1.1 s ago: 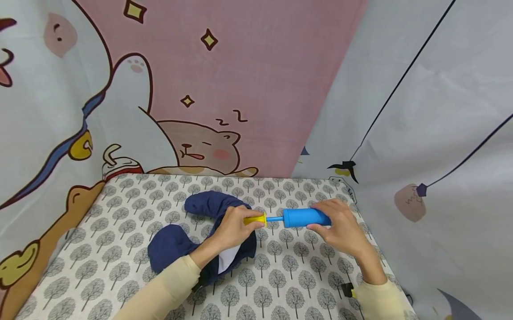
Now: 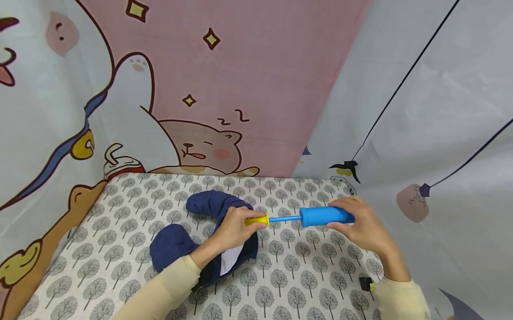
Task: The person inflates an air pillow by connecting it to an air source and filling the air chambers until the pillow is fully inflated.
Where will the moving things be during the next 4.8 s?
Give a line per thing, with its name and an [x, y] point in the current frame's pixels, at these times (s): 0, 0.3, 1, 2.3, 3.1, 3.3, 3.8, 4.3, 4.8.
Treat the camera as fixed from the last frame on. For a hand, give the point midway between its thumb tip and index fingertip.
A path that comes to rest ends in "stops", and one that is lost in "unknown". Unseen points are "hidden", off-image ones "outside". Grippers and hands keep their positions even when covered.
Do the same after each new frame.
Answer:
blue hand pump with yellow nozzle: [309, 217] [324, 216] [305, 218] [316, 219] [307, 219] [298, 219] [284, 222] [297, 220] [319, 217]
right hand: [333, 216] [349, 215] [328, 218] [341, 219] [330, 220] [321, 219] [305, 222] [321, 219] [343, 217]

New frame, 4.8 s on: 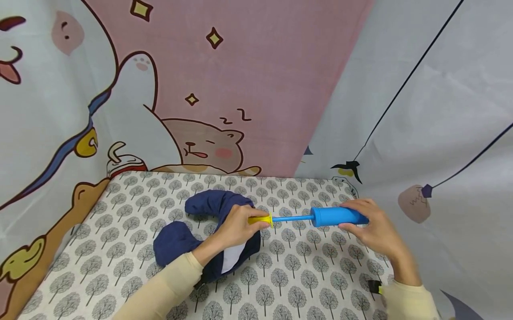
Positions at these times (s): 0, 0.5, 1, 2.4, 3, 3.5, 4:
navy U-shaped inflatable neck pillow: [212, 232] [212, 232] [213, 231] [217, 222] [218, 221] [219, 218] [220, 217]
blue hand pump with yellow nozzle: [320, 217] [325, 216] [310, 219] [306, 218] [327, 216] [321, 219] [304, 218]
right hand: [344, 216] [352, 217] [335, 219] [331, 219] [353, 217] [347, 220] [329, 219]

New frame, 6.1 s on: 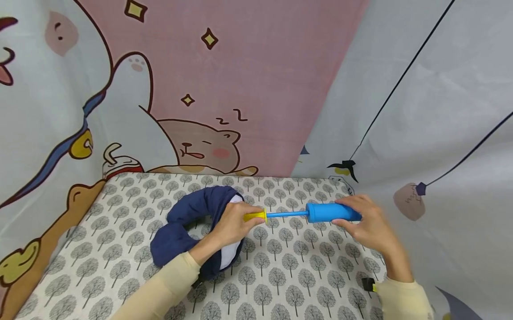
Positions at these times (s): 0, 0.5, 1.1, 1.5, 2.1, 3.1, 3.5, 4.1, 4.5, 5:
blue hand pump with yellow nozzle: [314, 212] [293, 214] [281, 215] [298, 214] [322, 212] [282, 214] [290, 215] [319, 211] [316, 211] [294, 212]
right hand: [341, 213] [317, 214] [302, 215] [322, 213] [348, 213] [304, 214] [313, 215] [344, 210] [342, 211] [318, 212]

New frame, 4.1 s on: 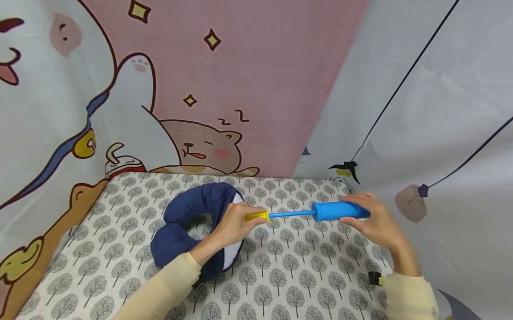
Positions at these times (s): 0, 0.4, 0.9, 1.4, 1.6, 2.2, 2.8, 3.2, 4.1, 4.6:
blue hand pump with yellow nozzle: [320, 212] [317, 212] [295, 213] [283, 217] [286, 217] [316, 213] [314, 213] [296, 214] [288, 215] [313, 212]
right hand: [346, 211] [343, 212] [319, 213] [304, 216] [308, 217] [341, 212] [339, 213] [319, 214] [310, 215] [338, 212]

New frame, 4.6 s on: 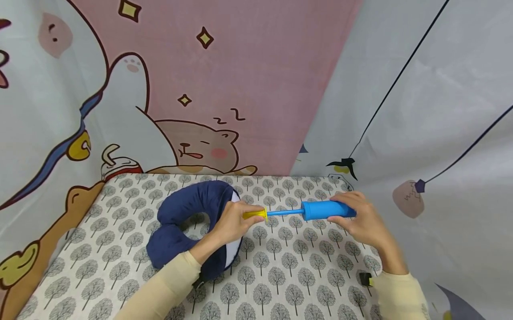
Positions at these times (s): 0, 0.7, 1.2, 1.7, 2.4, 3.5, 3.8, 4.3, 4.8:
blue hand pump with yellow nozzle: [310, 211] [312, 211] [291, 212] [280, 213] [279, 215] stops
left hand: [270, 215] [271, 214] [270, 215] [271, 214] [271, 216] [272, 218] [272, 218] [271, 218] [259, 214]
right hand: [335, 210] [336, 211] [314, 212] [299, 213] [283, 215] [270, 218] stops

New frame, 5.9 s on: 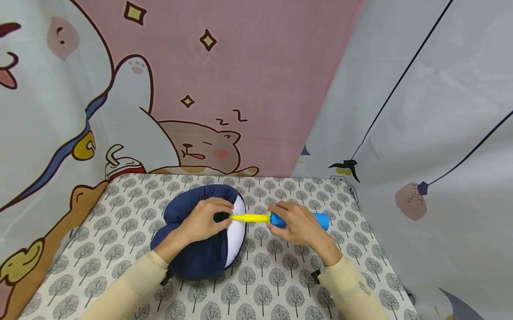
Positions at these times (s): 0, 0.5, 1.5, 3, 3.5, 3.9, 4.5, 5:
blue hand pump with yellow nozzle: [279, 220] [278, 219] [278, 216] [278, 215] [279, 213] [288, 210] [309, 205] [312, 207]
right hand: [273, 220] [273, 218] [273, 217] [272, 217] [274, 216] [285, 210] [306, 200] [310, 202]

